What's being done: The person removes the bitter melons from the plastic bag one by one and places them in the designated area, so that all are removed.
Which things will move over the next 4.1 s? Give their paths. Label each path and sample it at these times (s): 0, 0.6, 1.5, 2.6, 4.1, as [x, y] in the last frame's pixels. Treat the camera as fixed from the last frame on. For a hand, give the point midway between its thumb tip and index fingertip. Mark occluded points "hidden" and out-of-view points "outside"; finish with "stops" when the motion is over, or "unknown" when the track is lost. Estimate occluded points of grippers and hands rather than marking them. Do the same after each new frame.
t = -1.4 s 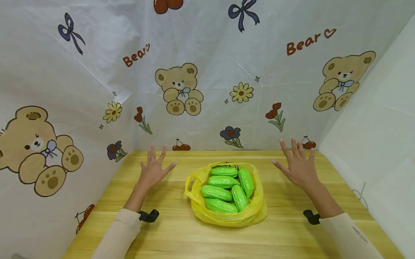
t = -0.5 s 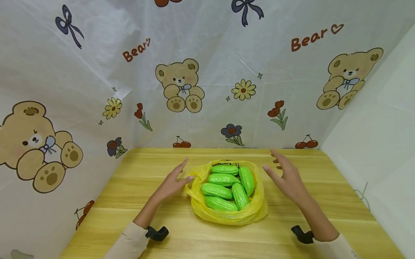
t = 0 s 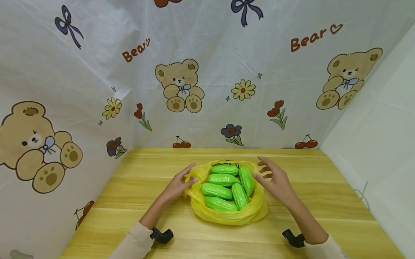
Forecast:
green bitter melon: [246, 180] [246, 180] [246, 180] [247, 180] [252, 173]
right hand: [258, 166] [253, 172] [252, 177] [252, 183] [261, 172]

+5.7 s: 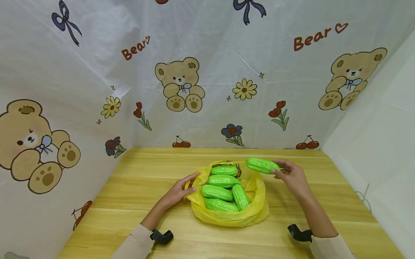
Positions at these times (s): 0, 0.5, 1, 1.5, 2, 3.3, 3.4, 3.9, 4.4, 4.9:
green bitter melon: [262, 166] [266, 164] [272, 162] [278, 163] [281, 167] [288, 173] stops
right hand: [276, 165] [280, 163] [286, 161] [291, 162] [295, 165] [300, 170] [300, 170] [301, 172] stops

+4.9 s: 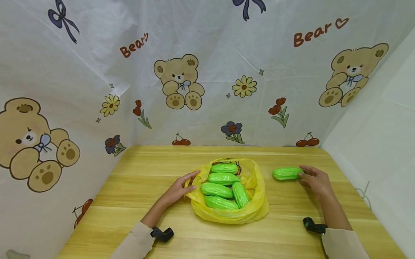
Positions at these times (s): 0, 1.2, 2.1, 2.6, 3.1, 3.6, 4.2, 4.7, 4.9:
right hand: [303, 170] [304, 162] [273, 163] [261, 168] [252, 177] [249, 185] [247, 190] [246, 195] [245, 197]

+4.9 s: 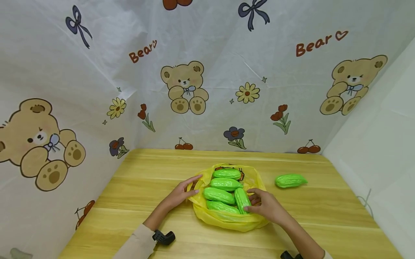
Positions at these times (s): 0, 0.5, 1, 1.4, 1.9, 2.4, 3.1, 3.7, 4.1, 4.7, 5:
green bitter melon: [243, 201] [242, 201] [242, 201] [243, 200] [243, 199] [242, 195] [246, 187] [250, 182] [252, 182] [262, 179] [270, 180]
right hand: [248, 201] [247, 202] [247, 203] [247, 202] [247, 201] [246, 194] [251, 186] [257, 183] [260, 183] [271, 182] [280, 183]

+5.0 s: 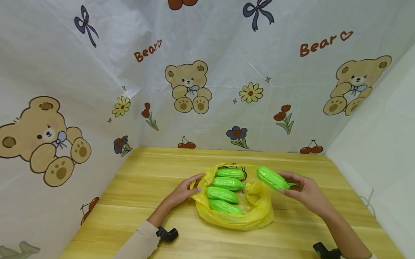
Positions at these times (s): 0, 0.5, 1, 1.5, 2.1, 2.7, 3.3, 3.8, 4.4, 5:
green bitter melon: [273, 179] [286, 180] [293, 182] [298, 185] [300, 188] [297, 188] stops
right hand: [282, 182] [295, 183] [303, 185] [308, 186] [310, 189] [307, 190] [306, 189] [307, 189] [300, 182] [281, 183]

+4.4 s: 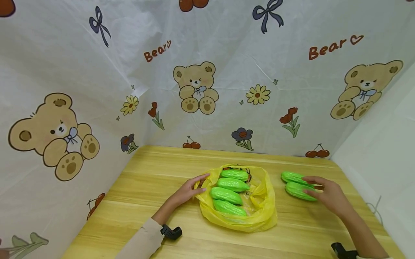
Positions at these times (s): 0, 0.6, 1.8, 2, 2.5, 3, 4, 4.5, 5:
right hand: [306, 185] [287, 186] [250, 200] [246, 202] [239, 209] [236, 214] [239, 214] stops

